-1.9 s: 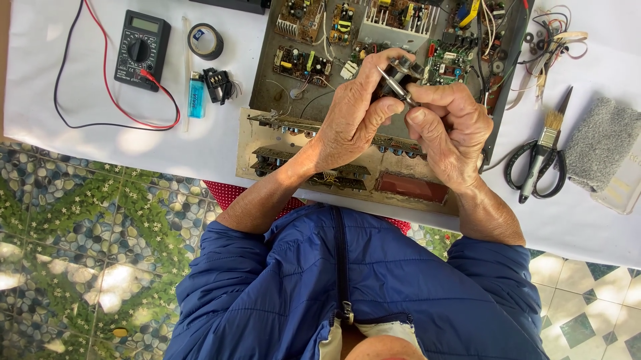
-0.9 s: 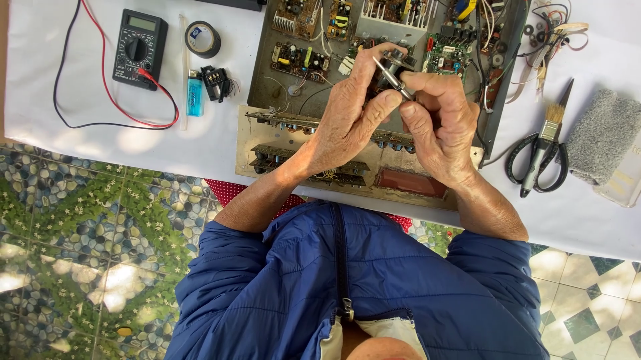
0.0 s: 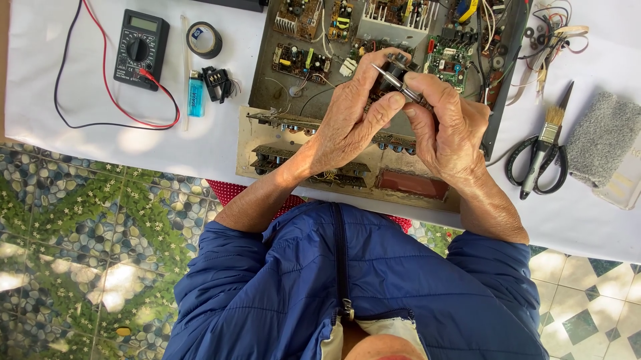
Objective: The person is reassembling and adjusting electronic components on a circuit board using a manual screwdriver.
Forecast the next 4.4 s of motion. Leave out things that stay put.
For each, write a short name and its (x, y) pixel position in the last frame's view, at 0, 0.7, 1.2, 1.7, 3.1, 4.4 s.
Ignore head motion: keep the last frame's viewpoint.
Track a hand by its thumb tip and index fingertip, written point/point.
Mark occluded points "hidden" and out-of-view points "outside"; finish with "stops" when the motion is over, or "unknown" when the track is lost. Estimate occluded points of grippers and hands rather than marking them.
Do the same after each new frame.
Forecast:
metal screwdriver with clear handle: (413, 95) (407, 93) (401, 93) (403, 95) (406, 98) (397, 101)
small circuit board with black jack sockets: (392, 78) (391, 79) (391, 83) (392, 86) (391, 89) (379, 83)
left hand: (398, 96)/(405, 59) (404, 100)/(411, 63) (399, 99)/(412, 66) (406, 103)/(416, 67) (404, 113)/(406, 69) (385, 103)/(371, 62)
right hand: (410, 106)/(416, 78) (408, 101)/(411, 76) (407, 104)/(412, 81) (412, 113)/(416, 86) (414, 105)/(417, 81) (397, 110)/(404, 81)

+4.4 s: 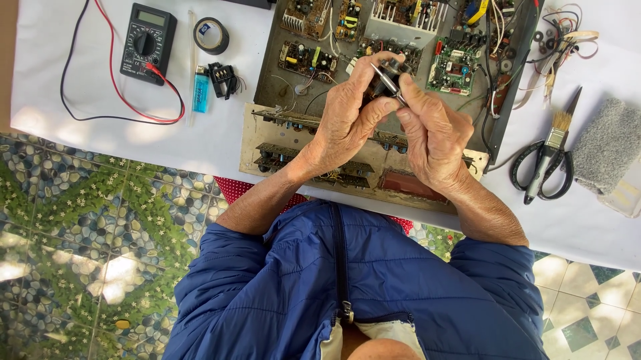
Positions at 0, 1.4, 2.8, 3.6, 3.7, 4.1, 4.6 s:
metal screwdriver with clear handle: (403, 100) (401, 104) (398, 108) (414, 95) (414, 94) (407, 92) (414, 77)
left hand: (390, 101)/(378, 59) (392, 105)/(403, 58) (391, 108)/(405, 94) (374, 94)/(405, 53) (373, 97)/(400, 52) (373, 100)/(394, 52) (367, 90)/(383, 57)
right hand: (402, 109)/(411, 79) (405, 114)/(408, 89) (400, 116)/(407, 93) (409, 103)/(420, 80) (411, 101)/(421, 76) (409, 104)/(410, 81) (410, 81)/(438, 52)

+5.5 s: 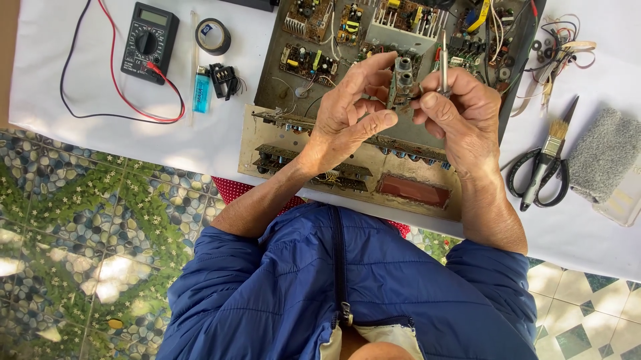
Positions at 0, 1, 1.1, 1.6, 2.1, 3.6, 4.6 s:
metal screwdriver with clear handle: (444, 80) (447, 83) (449, 81) (448, 67) (441, 72) (568, 79) (568, 85)
small circuit board with black jack sockets: (403, 84) (406, 94) (406, 96) (408, 97) (402, 99) (499, 112) (519, 100)
left hand: (393, 115)/(389, 59) (398, 121)/(400, 67) (399, 123)/(397, 69) (409, 118)/(402, 65) (404, 116)/(399, 67) (482, 137)/(493, 75) (487, 88)/(521, 66)
right hand: (424, 96)/(424, 88) (422, 97)/(424, 103) (424, 98)/(423, 100) (427, 86)/(425, 85) (419, 101)/(420, 87) (518, 128)/(522, 90) (521, 104)/(542, 77)

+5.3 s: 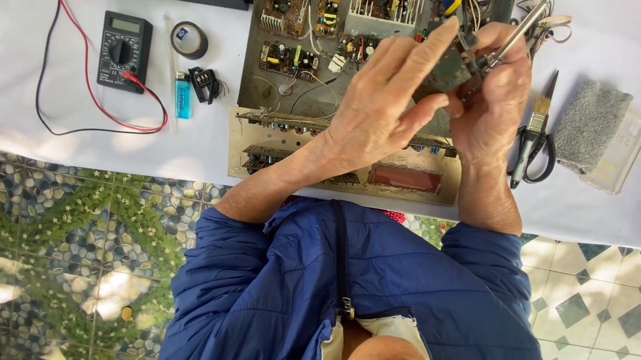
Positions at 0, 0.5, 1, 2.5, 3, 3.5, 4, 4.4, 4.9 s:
metal screwdriver with clear handle: (498, 53) (454, 56) (443, 61) (430, 56) (423, 70) (427, 69) (415, 70) (414, 71) (474, 59)
small circuit board with black jack sockets: (452, 68) (404, 41) (399, 26) (389, 31) (399, 49) (409, 44) (394, 46) (390, 40) (382, 47)
left hand: (451, 94)/(445, 30) (386, 52)/(414, 5) (388, 56)/(397, 2) (389, 48)/(402, 41) (390, 63)/(404, 61) (405, 66)/(409, 49) (395, 65)/(405, 47) (389, 61)/(395, 46) (384, 68)/(386, 56)
right hand: (505, 76)/(476, 47) (454, 65)/(440, 53) (447, 61)/(448, 50) (433, 58)/(432, 46) (420, 78)/(422, 63) (423, 80)/(424, 64) (414, 79)/(417, 62) (408, 74)/(415, 66) (460, 50)/(468, 59)

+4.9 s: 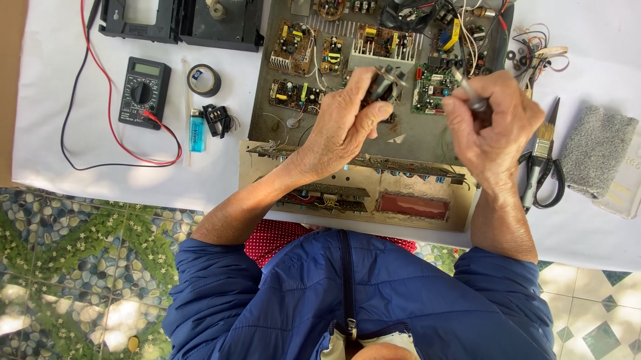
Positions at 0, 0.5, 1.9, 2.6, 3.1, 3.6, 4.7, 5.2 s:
metal screwdriver with clear handle: (472, 96) (438, 117) (519, 76) (429, 145) hidden hidden (536, 93) (617, 124)
small circuit board with black jack sockets: (384, 88) (397, 106) (353, 114) (228, 49) (255, 67) (267, 80) (308, 90) (309, 87)
left hand: (386, 107)/(387, 96) (405, 118)/(411, 109) (349, 116)/(365, 106) (224, 65)/(219, 25) (250, 82)/(255, 47) (264, 92)/(267, 62) (301, 111)/(308, 79) (304, 109)/(307, 66)
right hand: (458, 89)/(466, 96) (413, 108)/(416, 104) (500, 80)/(495, 60) (441, 156)/(420, 132) (551, 118)/(545, 113) unknown

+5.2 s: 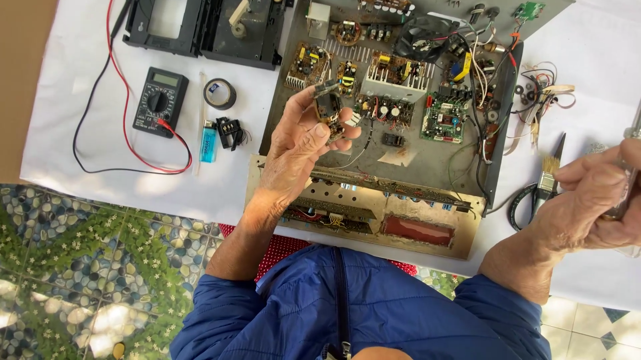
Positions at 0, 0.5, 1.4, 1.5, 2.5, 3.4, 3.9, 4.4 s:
metal screwdriver with clear handle: (629, 165) (453, 166) (418, 153) (412, 154) (442, 160) (415, 140) (460, 128) (438, 133)
small circuit board with black jack sockets: (330, 110) (369, 132) (385, 159) (392, 163) (365, 132) (358, 129) (374, 132) (400, 143)
left hand: (324, 131)/(329, 90) (356, 146)/(378, 111) (369, 163)/(395, 135) (376, 167)/(399, 140) (352, 142)/(371, 118) (349, 143)/(362, 121) (369, 158)/(368, 108) (395, 171)/(393, 120)
right hand: (613, 168)/(615, 141) (468, 178)/(467, 159) (440, 161)/(429, 147) (434, 161)/(424, 148) (462, 166)/(460, 154) (426, 147)/(426, 137) (460, 146)/(451, 121) (414, 146)/(413, 146)

